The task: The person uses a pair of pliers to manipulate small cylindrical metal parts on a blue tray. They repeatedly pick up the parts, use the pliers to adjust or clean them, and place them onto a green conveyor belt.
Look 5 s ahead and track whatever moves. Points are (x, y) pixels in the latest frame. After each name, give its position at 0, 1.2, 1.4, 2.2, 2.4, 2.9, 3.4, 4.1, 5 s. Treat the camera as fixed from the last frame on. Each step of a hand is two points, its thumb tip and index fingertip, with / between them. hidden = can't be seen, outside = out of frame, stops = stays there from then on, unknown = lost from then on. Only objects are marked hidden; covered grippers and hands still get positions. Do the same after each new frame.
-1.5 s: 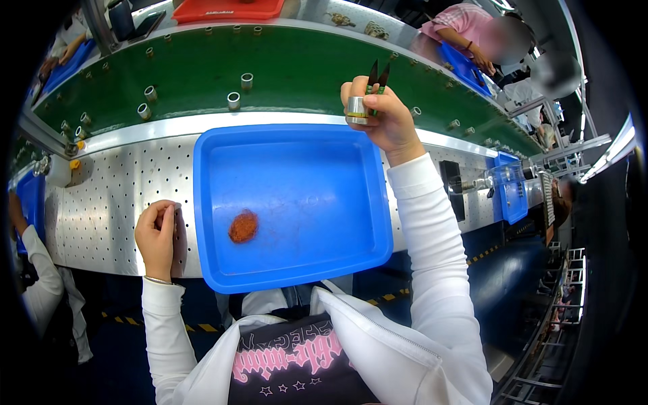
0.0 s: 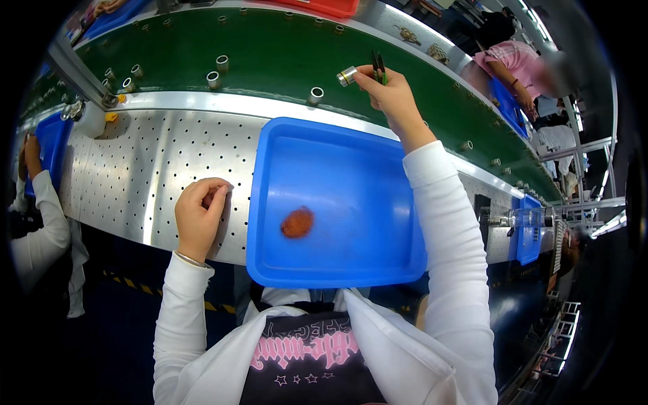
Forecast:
green-handled snips: (380, 71) (407, 232) (413, 226) (427, 225) (422, 234) (399, 222) (420, 225) (418, 236) (375, 226)
metal cylinder with yellow band: (347, 76) (386, 239) (381, 235) (373, 223) (370, 220) (387, 238) (371, 230) (368, 229) (360, 219)
left hand: (224, 188)/(226, 186) (358, 228)/(360, 190) (361, 234)/(360, 195) (349, 216)/(348, 189) (346, 217)/(344, 188) (351, 238)/(365, 198) (349, 227)/(349, 198) (352, 230)/(355, 201) (343, 219)/(339, 192)
right hand: (355, 75)/(354, 74) (373, 230)/(376, 215) (375, 230)/(379, 221) (391, 227)/(392, 220) (385, 238)/(389, 232) (377, 225)/(376, 212) (389, 227)/(396, 224) (386, 233)/(395, 230) (366, 231)/(369, 219)

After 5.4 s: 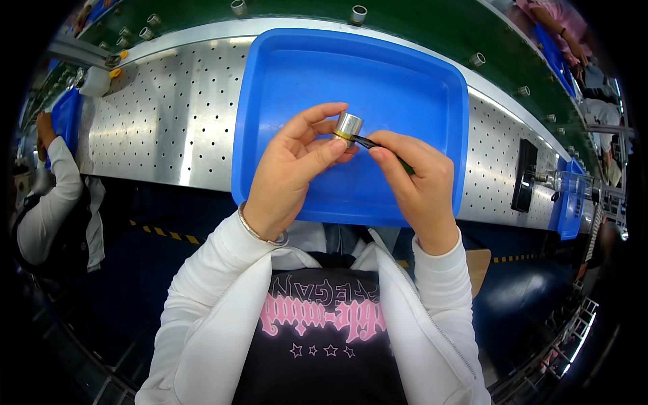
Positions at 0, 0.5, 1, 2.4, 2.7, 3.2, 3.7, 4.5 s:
green-handled snips: (383, 150) (384, 148) (384, 145) (407, 154) (421, 143) (381, 149) (384, 152) (408, 125)
metal cylinder with yellow band: (347, 128) (349, 129) (343, 128) (346, 134) (346, 137) (337, 123) (340, 127) (362, 126)
left hand: (345, 143)/(343, 107) (344, 142)/(345, 109) (338, 139)/(341, 108) (338, 153)/(352, 113) (338, 150)/(355, 114) (340, 143)/(338, 99) (343, 148)/(341, 100) (347, 137)/(360, 93)
right hand: (373, 151)/(377, 142) (377, 150)/(380, 142) (362, 147)/(370, 138) (377, 149)/(387, 136) (391, 132)/(404, 116) (365, 151)/(371, 139) (368, 151)/(373, 142) (382, 133)/(374, 120)

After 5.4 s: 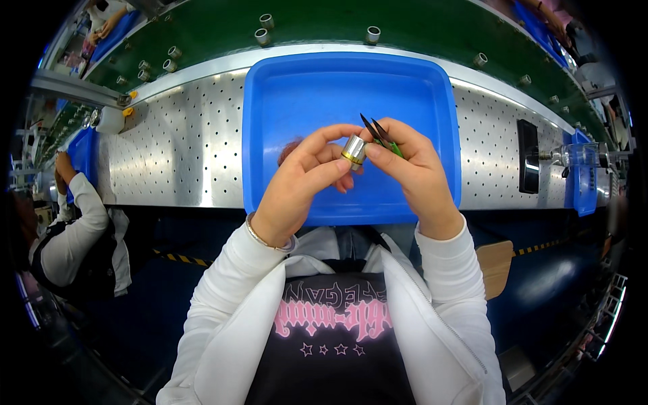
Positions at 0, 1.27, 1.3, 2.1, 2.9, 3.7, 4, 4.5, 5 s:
green-handled snips: (384, 139) (421, 171) (421, 171) (413, 174) (413, 169) (407, 162) (412, 162) (463, 149) (486, 135)
metal cylinder with yellow band: (354, 151) (371, 146) (370, 146) (375, 152) (371, 154) (369, 154) (360, 145) (307, 113) (210, 57)
left hand: (347, 159)/(357, 132) (368, 158)/(364, 128) (367, 159)/(364, 128) (373, 169)/(369, 133) (364, 164)/(367, 137) (361, 166)/(365, 137) (349, 152)/(359, 131) (294, 124)/(304, 103) (197, 71)/(208, 53)
right hand: (369, 147)/(358, 143) (404, 181)/(411, 156) (406, 179)/(412, 156) (399, 178)/(402, 166) (396, 175)/(403, 151) (384, 165)/(394, 140) (390, 163)/(396, 150) (446, 140)/(445, 141) (478, 126)/(473, 134)

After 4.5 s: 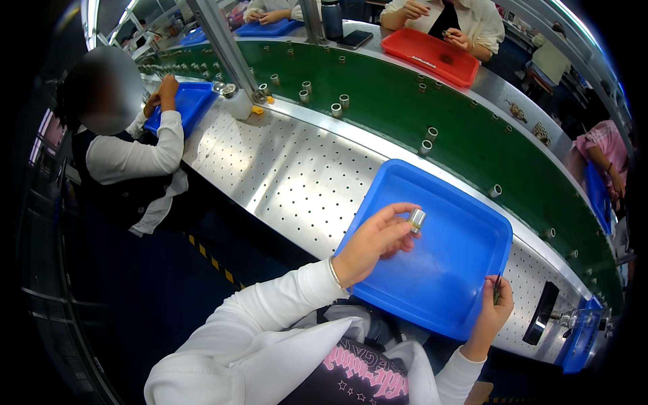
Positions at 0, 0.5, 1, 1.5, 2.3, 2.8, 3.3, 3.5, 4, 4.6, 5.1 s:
green-handled snips: (497, 290) (516, 284) (513, 284) (508, 284) (506, 281) (505, 280) (505, 281) (506, 281) (497, 303) (494, 305) (501, 295)
metal cylinder with yellow band: (416, 220) (370, 130) (350, 109) (354, 113) (356, 120) (352, 121) (353, 120) (355, 120) (310, 63) (298, 36) hidden
left hand: (406, 223)/(416, 210) (358, 135)/(368, 123) (341, 112)/(348, 107) (344, 116)/(352, 114) (345, 118)/(356, 123) (340, 116)/(352, 123) (339, 116)/(352, 122) (341, 116)/(352, 122) (301, 61)/(309, 66) (293, 35)/(297, 44) (389, 112)/(388, 121)
right hand: (488, 279)/(488, 280) (513, 276)/(507, 280) (511, 275)/(504, 279) (508, 277)/(504, 279) (504, 273)/(500, 276) (504, 271)/(499, 275) (504, 272)/(500, 274) (505, 273)/(501, 274) (495, 297)/(494, 296) (493, 300)/(494, 298) (498, 286)/(499, 287)

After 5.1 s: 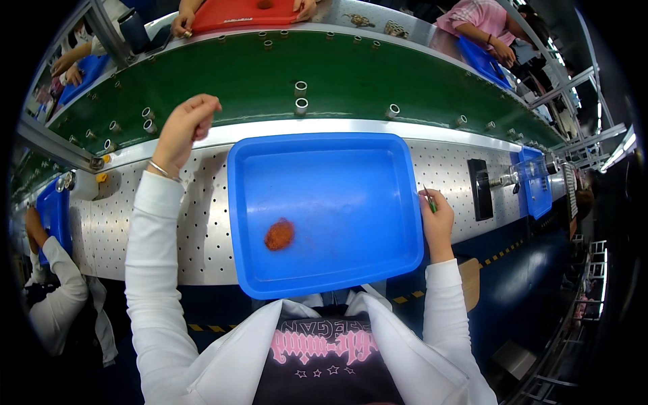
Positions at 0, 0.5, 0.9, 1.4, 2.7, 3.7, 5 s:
green-handled snips: (430, 200) (425, 180) stops
left hand: (213, 100)/(217, 109) (231, 128)/(237, 130) (223, 128)/(229, 125) (225, 130)/(231, 130) unknown
right hand: (423, 195)/(424, 194) (418, 175)/(418, 177) stops

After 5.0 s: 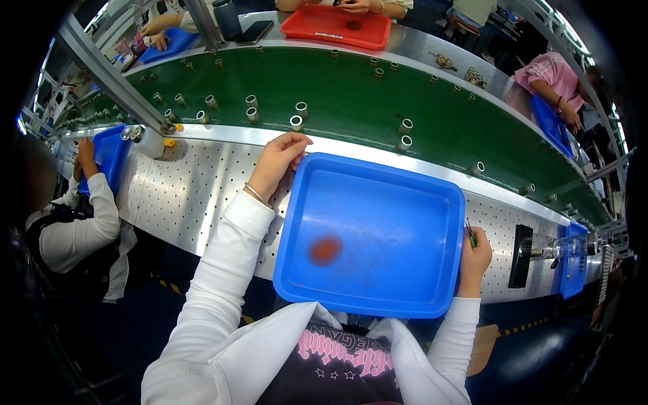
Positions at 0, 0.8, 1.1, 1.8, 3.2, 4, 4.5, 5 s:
green-handled snips: (472, 237) (472, 236) (472, 236) (471, 237) (486, 246) stops

